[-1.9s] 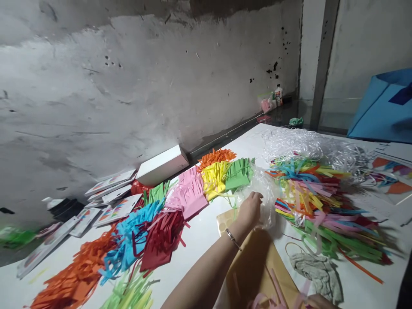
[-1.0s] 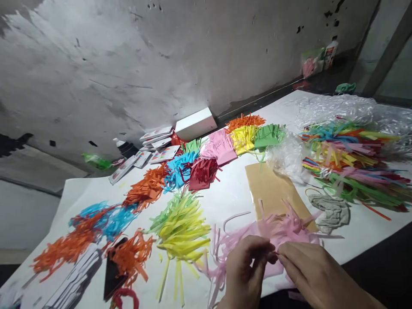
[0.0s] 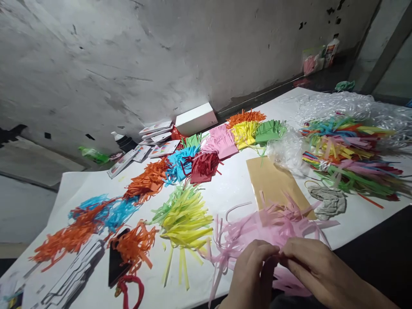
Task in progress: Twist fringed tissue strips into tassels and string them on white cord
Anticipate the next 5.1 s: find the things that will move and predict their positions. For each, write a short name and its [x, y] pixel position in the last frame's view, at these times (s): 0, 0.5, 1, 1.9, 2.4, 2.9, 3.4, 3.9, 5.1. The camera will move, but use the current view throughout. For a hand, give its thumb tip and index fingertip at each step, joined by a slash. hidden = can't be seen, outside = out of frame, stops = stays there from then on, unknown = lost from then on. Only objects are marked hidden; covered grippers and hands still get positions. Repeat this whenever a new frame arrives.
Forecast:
pink tissue tassel: [286, 277] [284, 273] [270, 269] [172, 221] stops
pink fringed tissue strip: [269, 229] [269, 229] [269, 229] [260, 240] [258, 242] [256, 231] [256, 231] [257, 238] [258, 242]
left hand: [273, 256]/[281, 255] [269, 252]/[271, 260] [247, 250]/[253, 259] [229, 255]/[234, 229] [253, 256]/[260, 259] [243, 229]/[244, 233] [251, 236]/[250, 225] [241, 240]/[244, 246] [242, 244]/[246, 250]
right hand: [286, 257]/[285, 272] [277, 254]/[278, 263] [275, 256]/[269, 255] [279, 256]/[265, 254] [279, 252]/[265, 250] [265, 220]/[264, 216] [266, 237]/[259, 238] [269, 231]/[270, 237] [271, 234]/[271, 240]

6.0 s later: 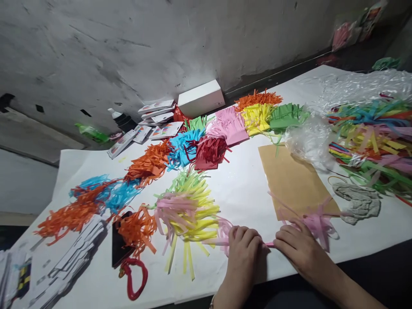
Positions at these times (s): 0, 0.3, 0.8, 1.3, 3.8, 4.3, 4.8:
pink fringed tissue strip: [270, 244] [276, 245] [275, 243] [280, 246] hidden hidden [320, 223]
left hand: [263, 239]/[263, 245] [261, 243]/[265, 250] [259, 241]/[264, 244] [276, 249]/[283, 253] [305, 146]/[305, 147] [314, 145]/[311, 145] [321, 184]/[307, 194]
right hand: [281, 244]/[275, 249] [297, 244]/[287, 244] [296, 243]/[283, 247] [294, 252]/[280, 251] unknown

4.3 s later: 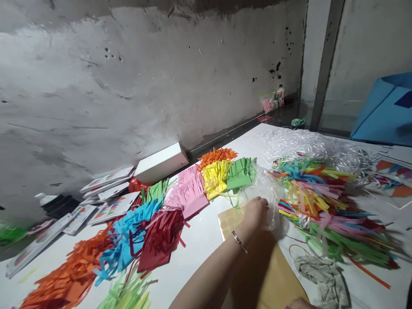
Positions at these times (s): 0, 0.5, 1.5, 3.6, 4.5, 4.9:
stack of folded red fringed tissue: [160, 239] [160, 239] [160, 239] [166, 247] stops
left hand: [272, 206]/[270, 205] outside outside [152, 256]/[160, 264] [171, 261]/[176, 263] [169, 260]/[174, 268]

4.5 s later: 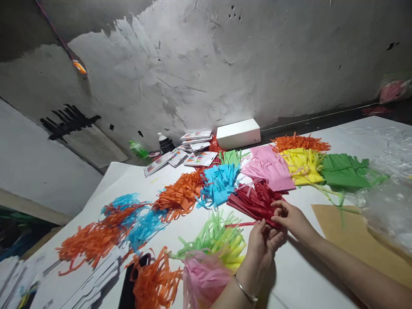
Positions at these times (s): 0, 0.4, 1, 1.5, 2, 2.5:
left hand: [268, 217]/[271, 220] [266, 215]/[270, 223] [276, 222]/[267, 225] [277, 218]/[271, 224] [281, 222]/[276, 221] [283, 218]/[280, 221]
right hand: [274, 214]/[269, 207] [275, 222]/[273, 228] [277, 217]/[280, 223] [279, 216]/[282, 223] [288, 216]/[289, 219] unknown

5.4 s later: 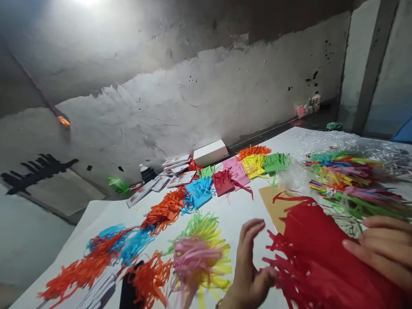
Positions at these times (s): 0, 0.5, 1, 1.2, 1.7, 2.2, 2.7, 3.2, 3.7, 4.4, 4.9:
red fringed tissue strip: hidden [333, 286] [349, 239] [295, 266] [283, 272] [287, 269] [278, 275] [283, 268] [286, 271] [282, 274] [281, 273]
left hand: [277, 270]/[268, 225] [277, 239]/[329, 261] [319, 286]/[324, 286] [254, 268]/[252, 259] [289, 298]/[285, 274] [270, 301]/[265, 273] [217, 286]/[211, 275] [280, 292]/[286, 291] [272, 284]/[280, 281] [263, 257]/[264, 267] [275, 269]/[279, 270]

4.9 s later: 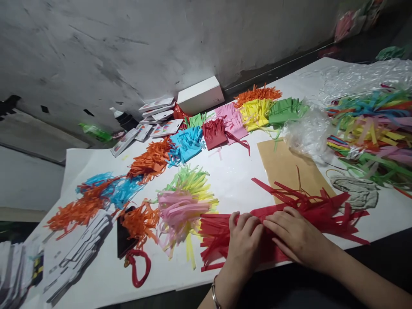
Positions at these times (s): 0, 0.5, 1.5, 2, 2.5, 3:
red fringed tissue strip: [268, 233] [271, 234] [273, 235] [272, 236] [268, 236] [276, 235]
left hand: [262, 229]/[265, 230] [253, 224]/[254, 231] [261, 234]/[260, 239] [255, 227]/[255, 230] [262, 230]/[265, 234] [259, 229]/[261, 232]
right hand: [276, 230]/[265, 224] [286, 215]/[286, 222] [291, 231]/[280, 232] [285, 223]/[277, 224] [273, 228]/[270, 236] [294, 224]/[290, 229]

